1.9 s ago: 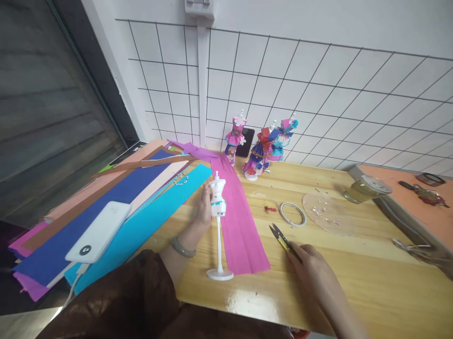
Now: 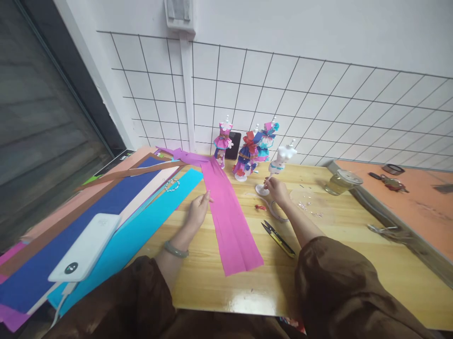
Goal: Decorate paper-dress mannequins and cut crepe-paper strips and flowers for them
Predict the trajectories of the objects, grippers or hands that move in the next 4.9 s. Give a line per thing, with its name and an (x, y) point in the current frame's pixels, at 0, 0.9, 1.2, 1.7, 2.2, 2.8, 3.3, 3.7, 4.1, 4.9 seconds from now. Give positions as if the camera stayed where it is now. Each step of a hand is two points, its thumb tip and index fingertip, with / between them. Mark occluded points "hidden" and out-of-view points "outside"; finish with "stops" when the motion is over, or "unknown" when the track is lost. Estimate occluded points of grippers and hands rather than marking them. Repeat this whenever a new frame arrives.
bright pink crepe-paper strip: (230, 218) (225, 220) (237, 238) (260, 252) (267, 263) (240, 242) (216, 213) (215, 212) (216, 213) (227, 219)
yellow and black thread snips: (279, 240) (279, 240) hidden hidden hidden hidden (286, 244) (300, 247) (319, 255) (319, 255)
left hand: (211, 193)/(213, 202) (205, 192)/(204, 189) (207, 193)/(203, 190) (217, 198)/(219, 212) (231, 209)/(240, 216) (207, 191)/(207, 184) (190, 191)/(187, 186) (189, 193)/(187, 189) (185, 192)/(185, 187) (215, 202)/(215, 190)
right hand: (266, 181)/(264, 181) (240, 234)/(238, 229) (254, 239)/(249, 235) (280, 253)/(277, 243) (280, 265)/(277, 257) (274, 259)/(265, 249) (282, 242)/(282, 231) (301, 250)/(299, 240) (270, 257)/(263, 246) (280, 260)/(269, 248)

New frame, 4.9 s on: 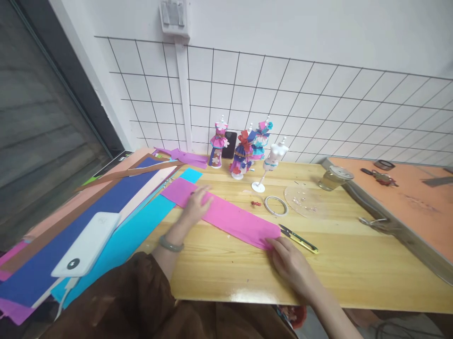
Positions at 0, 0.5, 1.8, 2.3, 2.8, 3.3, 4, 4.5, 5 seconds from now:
left hand: (212, 199)/(211, 188) (226, 220)/(231, 218) (209, 219)/(201, 221) (210, 215)/(202, 219) (201, 212)/(191, 215) (198, 209)/(190, 210) (191, 206)/(185, 208) (186, 206)/(185, 201) (180, 200)/(181, 202)
right hand: (274, 252)/(265, 242) (273, 246)/(269, 234) (282, 233)/(278, 235) (279, 226)/(275, 230) (285, 229)/(281, 228) stops

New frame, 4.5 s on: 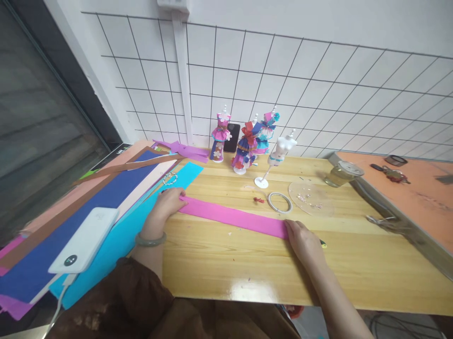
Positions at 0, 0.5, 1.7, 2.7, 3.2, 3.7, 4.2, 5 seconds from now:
yellow and black thread snips: (321, 243) (321, 243) (321, 243) (321, 243) (321, 243) (321, 243) (311, 237) (317, 243)
left hand: (186, 202)/(185, 196) (180, 196)/(180, 197) (176, 194)/(173, 186) (176, 193)/(172, 185) (179, 191)/(175, 179) (233, 229)/(237, 210) stops
right hand: (289, 228)/(285, 223) (289, 228)/(285, 223) (289, 226)/(287, 222) (288, 226)/(287, 223) (287, 225)/(286, 223) (287, 225)/(286, 223) (306, 227)/(306, 221) (280, 240)/(276, 228)

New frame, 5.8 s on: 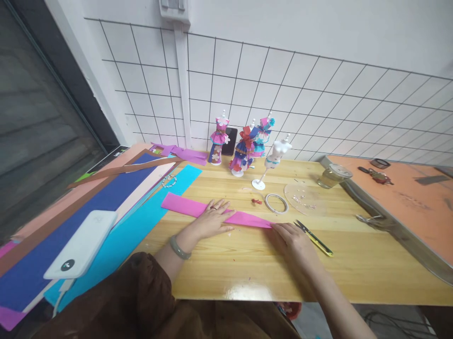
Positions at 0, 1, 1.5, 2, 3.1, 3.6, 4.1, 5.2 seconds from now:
bright pink crepe-paper strip: (230, 217) (239, 215) (243, 212) (249, 219) (238, 217) (236, 213) (234, 211) (221, 226)
left hand: (232, 229)/(236, 212) (218, 212)/(230, 208) (199, 199)/(208, 198) (196, 189)/(191, 176) (182, 179)/(176, 175) (176, 177)/(175, 177) (204, 188)/(211, 200) (210, 195)/(210, 193)
right hand: (277, 232)/(269, 226) (278, 231)/(267, 223) (291, 236)/(284, 227) (298, 248)/(291, 243) (285, 246)/(285, 252) (277, 238)/(280, 247) (268, 240)/(273, 248) (225, 220)/(223, 214)

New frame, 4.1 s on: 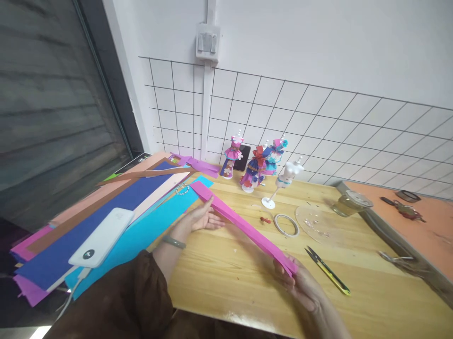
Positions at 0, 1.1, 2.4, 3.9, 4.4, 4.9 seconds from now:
bright pink crepe-paper strip: (242, 225) (228, 239) (229, 246) (230, 246) (224, 242) (222, 239)
left hand: (215, 199)/(220, 212) (220, 207)/(220, 204) (210, 202)/(206, 200) (205, 195)/(206, 192) (201, 192)/(203, 191) (207, 195)/(207, 194)
right hand: (275, 260)/(280, 271) (233, 233)/(230, 227) (233, 235)/(228, 235) (232, 239)/(230, 245) (231, 242)/(230, 251) (231, 243)/(233, 255)

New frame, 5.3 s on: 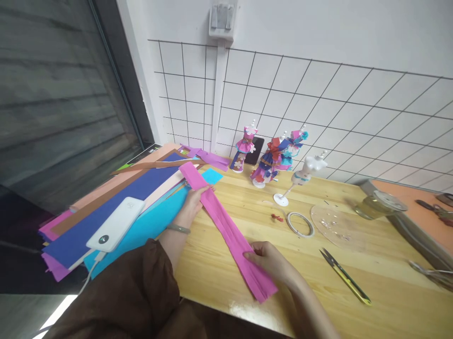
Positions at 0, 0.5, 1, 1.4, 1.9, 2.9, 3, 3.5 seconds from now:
bright pink crepe-paper strip: (226, 228) (227, 214) (224, 208) (224, 206) (228, 208) (225, 212) (225, 212) (224, 217)
left hand: (210, 187)/(209, 184) (207, 185)/(205, 182) (204, 182)/(200, 179) (205, 181)/(205, 179) (222, 196)/(220, 191) (205, 186)/(206, 184) stops
right hand: (244, 255)/(247, 263) (265, 248)/(271, 255) (266, 243)/(265, 238) (267, 240)/(265, 237) (265, 236)/(262, 236) (266, 240)/(260, 238) (264, 242)/(259, 239) (261, 246)/(256, 242)

